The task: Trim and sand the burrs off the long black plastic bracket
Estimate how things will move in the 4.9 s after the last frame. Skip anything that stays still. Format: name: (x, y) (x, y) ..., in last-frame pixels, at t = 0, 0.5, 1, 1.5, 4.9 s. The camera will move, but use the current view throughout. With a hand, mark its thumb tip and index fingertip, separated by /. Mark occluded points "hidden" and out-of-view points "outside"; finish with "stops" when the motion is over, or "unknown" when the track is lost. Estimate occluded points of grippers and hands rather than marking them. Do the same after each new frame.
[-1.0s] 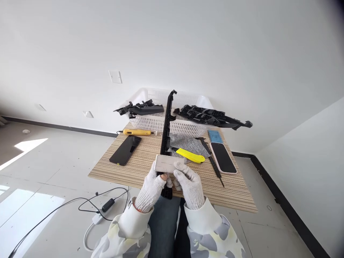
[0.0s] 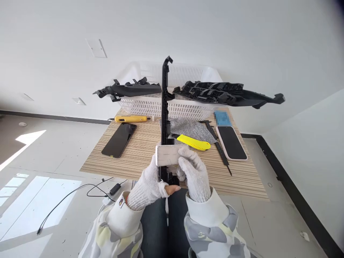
long black plastic bracket: (164, 123) (158, 126) (154, 127) (155, 129) hidden
grey and white sanding block: (171, 155) (175, 152) (170, 155) (163, 160) hidden
left hand: (181, 186)/(177, 157) (166, 172)/(160, 155) (164, 168)/(159, 148) (162, 169)/(160, 154) unknown
right hand: (177, 159)/(177, 152) (174, 163)/(174, 160) (173, 159)/(171, 155) (172, 155)/(174, 142) unknown

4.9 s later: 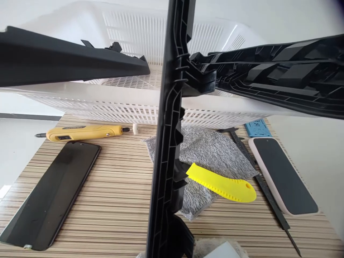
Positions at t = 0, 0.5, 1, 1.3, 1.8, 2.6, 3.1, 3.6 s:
long black plastic bracket: hidden hidden hidden (153, 162) (151, 179) (166, 183) (163, 177) (161, 173)
grey and white sanding block: hidden hidden outside (205, 255) (184, 226) (192, 213) (188, 214) (203, 230)

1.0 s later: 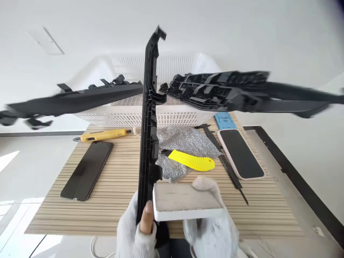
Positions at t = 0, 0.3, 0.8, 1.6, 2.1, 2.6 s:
long black plastic bracket: hidden (142, 142) (140, 149) (148, 150) stops
grey and white sanding block: (185, 200) (175, 194) (166, 184) (174, 182) (172, 184) (177, 186)
right hand: (200, 192)/(184, 184) (194, 181)/(186, 183) (170, 189)/(170, 168) (184, 180)/(186, 155) (184, 178)/(182, 155) (190, 180)/(182, 163)

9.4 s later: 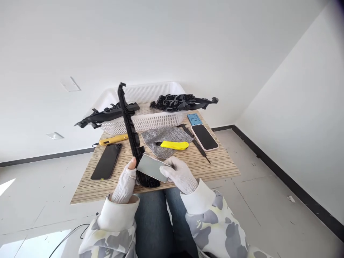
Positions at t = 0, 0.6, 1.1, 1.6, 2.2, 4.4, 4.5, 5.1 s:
long black plastic bracket: (132, 136) hidden hidden (141, 136) (150, 132) hidden (144, 128) (145, 127)
grey and white sanding block: (153, 168) (156, 159) (156, 166) (156, 171) (162, 169) (170, 156) stops
right hand: (159, 169)/(165, 169) (162, 149)/(158, 147) (161, 153)/(159, 147) (162, 160)/(158, 152) (163, 160)/(161, 153) (201, 146)/(213, 136) (201, 146)/(212, 137) (195, 141)/(208, 131)

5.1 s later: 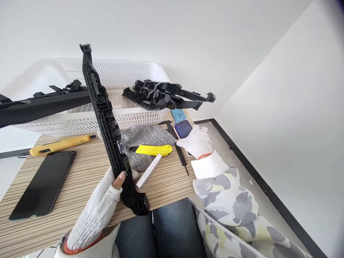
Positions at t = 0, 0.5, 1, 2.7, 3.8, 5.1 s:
grey and white sanding block: (149, 171) (149, 171) (149, 171) (149, 171) (147, 180) (140, 187)
phone in pink case: (187, 135) (175, 128) (158, 131) (160, 128) stops
left hand: (127, 170)/(129, 163) (127, 170)/(131, 165) (126, 170)/(127, 159) (127, 171)/(128, 163) (127, 172)/(129, 174) (123, 173)/(124, 160)
right hand: (179, 143)/(193, 131) (164, 134)/(184, 120) (145, 139)/(168, 122) (192, 142)/(187, 137) (160, 175)/(151, 175) (148, 175)/(154, 169)

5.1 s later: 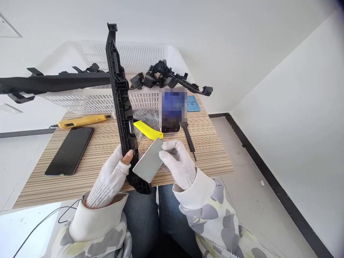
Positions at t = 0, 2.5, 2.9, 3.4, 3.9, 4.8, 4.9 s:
grey and white sanding block: (150, 161) (158, 173) (158, 173) (158, 173) (158, 173) (153, 160) (169, 152)
phone in pink case: (173, 110) (173, 110) (171, 111) (207, 128) (198, 119) (200, 121) (200, 121)
left hand: (134, 148)/(135, 140) (136, 150)/(138, 142) (133, 150)/(137, 144) (134, 150)/(137, 144) (134, 150)/(139, 147) stops
right hand: (157, 153)/(163, 149) (142, 138)/(159, 117) (155, 117)/(181, 106) (198, 134)/(214, 125) (189, 122)/(201, 121) (159, 165)/(157, 140) (163, 155)/(169, 133)

